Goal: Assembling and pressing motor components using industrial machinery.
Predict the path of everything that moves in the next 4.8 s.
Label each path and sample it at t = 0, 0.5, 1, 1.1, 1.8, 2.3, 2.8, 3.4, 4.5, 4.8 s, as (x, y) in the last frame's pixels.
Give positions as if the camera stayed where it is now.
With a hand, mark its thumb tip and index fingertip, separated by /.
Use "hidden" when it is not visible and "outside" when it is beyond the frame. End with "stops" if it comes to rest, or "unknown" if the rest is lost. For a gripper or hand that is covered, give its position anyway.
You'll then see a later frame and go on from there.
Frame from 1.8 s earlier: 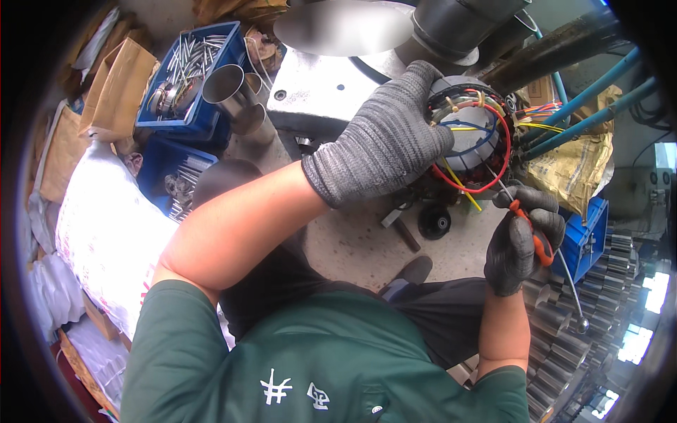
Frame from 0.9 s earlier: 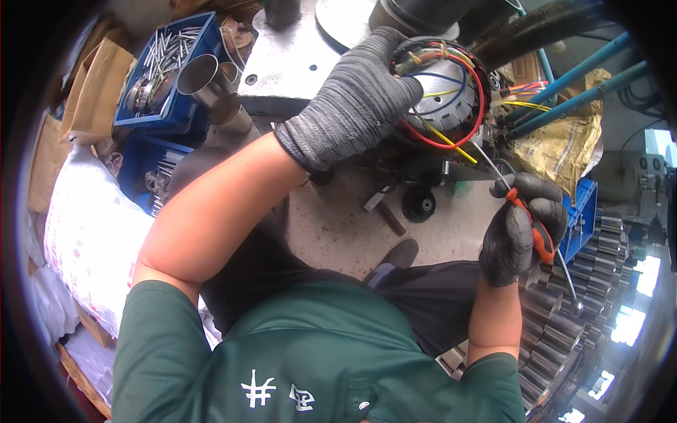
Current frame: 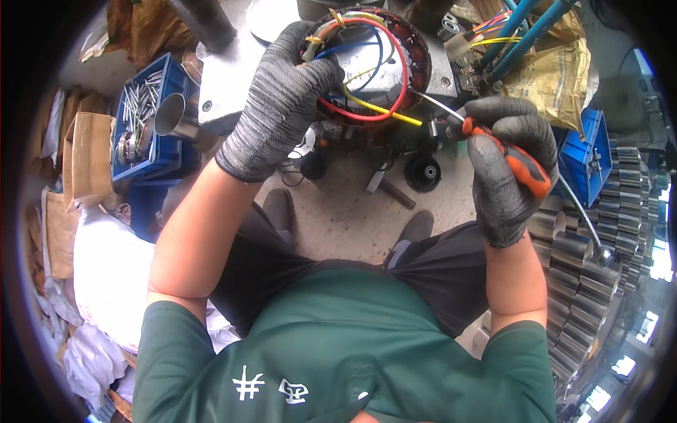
motor stator with colored wires: (365, 66) (376, 84) (367, 71) (367, 70) (374, 62) (378, 59) (369, 53) (375, 55) (370, 59) (364, 68)
orange-handled screwdriver: (499, 149) (454, 146) (479, 146) (479, 141) (482, 134) (483, 139) (517, 112) (494, 132) (530, 131) (517, 135)
left hand: (336, 70)/(335, 33) (347, 84)/(341, 43) (341, 75)/(332, 41) (341, 73)/(331, 41) (345, 67)/(330, 33) (342, 61)/(325, 27) (342, 54)/(317, 31) (354, 53)/(333, 16) (346, 64)/(332, 31) (336, 71)/(335, 42)
right hand: (473, 140)/(492, 130) (430, 133)/(445, 125) (451, 141)/(468, 132) (451, 139)/(470, 129) (466, 139)/(484, 120) (459, 137)/(489, 124) (527, 120)/(530, 97) (486, 140)/(504, 113) (523, 143)/(541, 111) (496, 136)/(526, 112)

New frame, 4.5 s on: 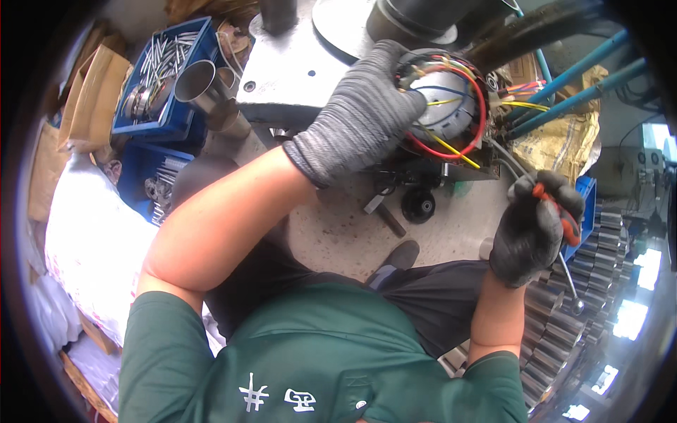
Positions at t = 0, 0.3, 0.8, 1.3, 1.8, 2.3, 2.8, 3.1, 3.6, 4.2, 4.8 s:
motor stator with colored wires: (441, 104) (431, 108) (438, 122) (432, 123) (432, 122) (432, 135) (420, 143) (421, 146) (407, 139) (401, 82) (407, 86)
orange-handled screwdriver: (550, 203) (541, 205) (512, 209) (515, 178) (498, 188) (488, 184) (531, 186) (526, 184) (480, 185) (459, 139) (479, 134)
left hand: (421, 101)/(414, 63) (410, 103)/(410, 73) (422, 121)/(422, 82) (425, 121)/(408, 84) (432, 123)/(401, 92) (421, 129)/(414, 88) (413, 137)/(414, 107) (411, 141)/(414, 107) (399, 133)/(400, 106) (405, 68)/(398, 47) (413, 62)/(401, 54)
right hand: (543, 211)/(562, 190) (525, 201)/(552, 189) (490, 195)/(515, 188) (497, 170)/(506, 162) (479, 174)/(495, 171) (472, 174)/(488, 164) (516, 180)/(529, 166) (504, 176)/(516, 164) (459, 171)/(473, 166) (445, 129)/(454, 122) (467, 130)/(469, 121)

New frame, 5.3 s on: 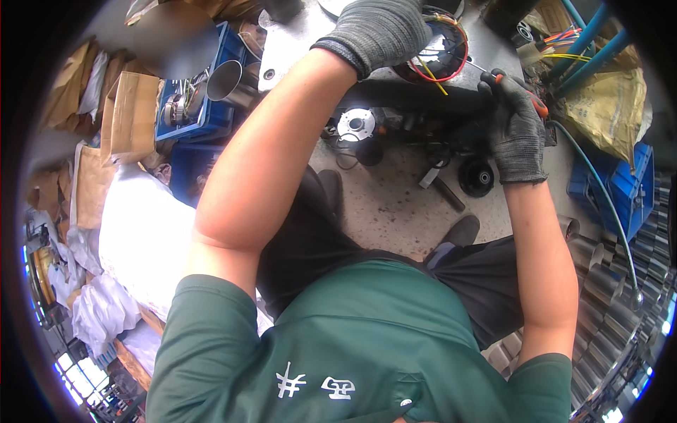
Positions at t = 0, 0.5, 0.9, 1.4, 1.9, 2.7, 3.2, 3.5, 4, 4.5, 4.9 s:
orange-handled screwdriver: (516, 89) (501, 101) (512, 79) (492, 98) (553, 88) (518, 85) (520, 91) (517, 89) (512, 89) (547, 91) (531, 81)
left hand: (426, 19)/(411, 14) (427, 20)/(418, 16) (428, 21)/(419, 14) (427, 18)/(421, 13) (433, 23)/(418, 11) (439, 28)/(424, 13) (451, 33)/(445, 14) (437, 31)/(423, 9) (429, 26)/(417, 7) (421, 26)/(416, 11) (406, 33)/(417, 11)
right hand: (507, 83)/(507, 77) (478, 87)/(488, 81) (485, 77)/(492, 67) (476, 87)/(478, 76) (531, 79)/(528, 65) (502, 76)/(503, 72) (503, 83)/(499, 73) (493, 79)/(494, 70) (489, 81)/(491, 70) (534, 81)/(526, 70) (507, 71)/(509, 62)

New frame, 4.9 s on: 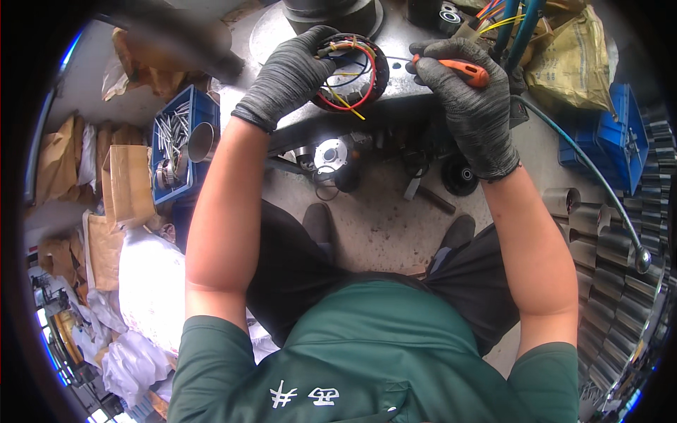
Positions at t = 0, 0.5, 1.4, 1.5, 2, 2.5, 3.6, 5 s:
motor stator with colored wires: (349, 72) (349, 63) (345, 59) (349, 58) (349, 57) (356, 60) (355, 65) (292, 43)
orange-handled screwdriver: (447, 66) (487, 62) (403, 106) (402, 102) (387, 108) (368, 122) (380, 116) (414, 131)
left hand: (329, 64)/(336, 37) (334, 66)/(332, 41) (341, 67)/(322, 50) (343, 60)/(327, 49) (332, 61)/(317, 55) (342, 69)/(316, 61) (343, 72)/(321, 62) (278, 55)/(274, 52)
right hand: (418, 66)/(420, 57) (479, 51)/(468, 43) (379, 106)/(386, 92) (378, 105)/(384, 91) (365, 109)/(371, 95) (357, 120)/(355, 103) (367, 116)/(370, 103) (404, 141)/(398, 117)

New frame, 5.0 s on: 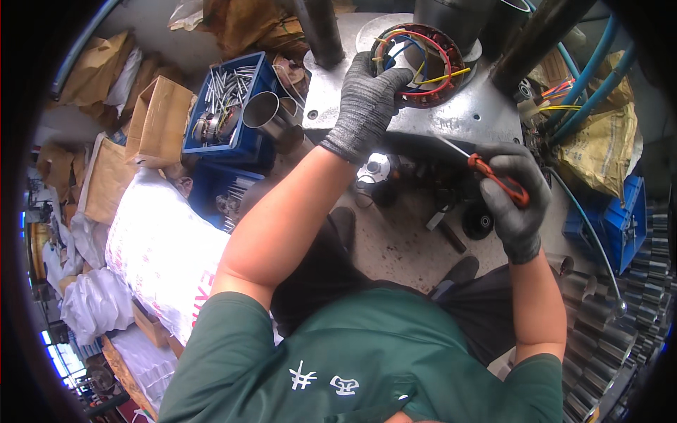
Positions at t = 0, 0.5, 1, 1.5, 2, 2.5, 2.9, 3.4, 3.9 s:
motor stator with colored wires: (416, 66) (447, 103) (454, 117) (453, 115) (454, 111) (455, 120) (449, 111) (453, 117) (453, 118)
orange-handled screwdriver: (492, 176) (492, 180) (491, 182) (512, 183) (521, 186) (489, 194) (501, 199) (489, 185) (498, 198)
left hand: (404, 70)/(394, 63) (439, 109)/(426, 86) (450, 123)/(437, 101) (450, 120)/(438, 94) (451, 116)/(440, 93) (452, 124)/(439, 98) (447, 112)/(433, 96) (451, 126)/(437, 98) (454, 123)/(437, 103)
right hand: (481, 180)/(486, 162) (482, 181)/(492, 167) (479, 185)/(491, 170) (502, 185)/(510, 172) (512, 188)/(518, 171) (480, 193)/(490, 180) (490, 197)/(503, 187) (479, 188)/(489, 171) (491, 198)/(502, 188)

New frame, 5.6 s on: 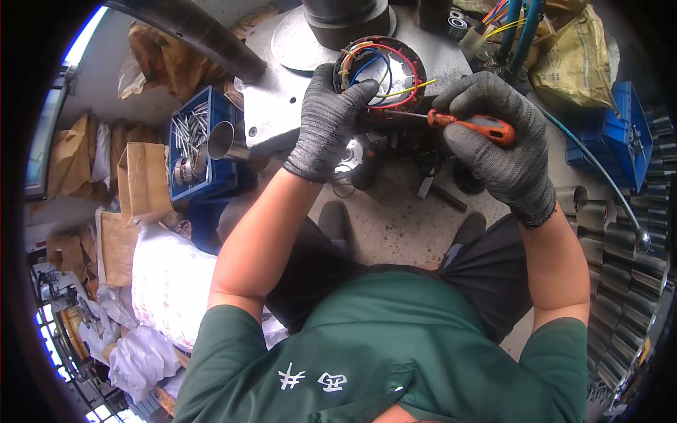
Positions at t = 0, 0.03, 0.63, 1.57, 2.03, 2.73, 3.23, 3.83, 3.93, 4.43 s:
orange-handled screwdriver: (463, 124) (461, 124) (424, 138) (455, 126) (447, 126) (465, 122) (460, 128) (455, 145) (446, 147) (436, 155)
left hand: (374, 83)/(359, 68) (374, 83)/(359, 68) (383, 92)/(366, 74) (374, 80)/(359, 65) (378, 79)/(354, 61) (372, 72)/(361, 59) (375, 74)/(364, 59) (361, 71)/(356, 63) (361, 71)/(357, 62) (367, 76)/(363, 67)
right hand: (448, 131)/(456, 113) (447, 131)/(455, 113) (414, 142)/(421, 127) (445, 139)/(446, 119) (447, 143)/(443, 116) (468, 140)/(462, 110) (460, 147)/(458, 120) (450, 155)/(447, 142) (445, 157)/(442, 144) (441, 161)/(431, 150)

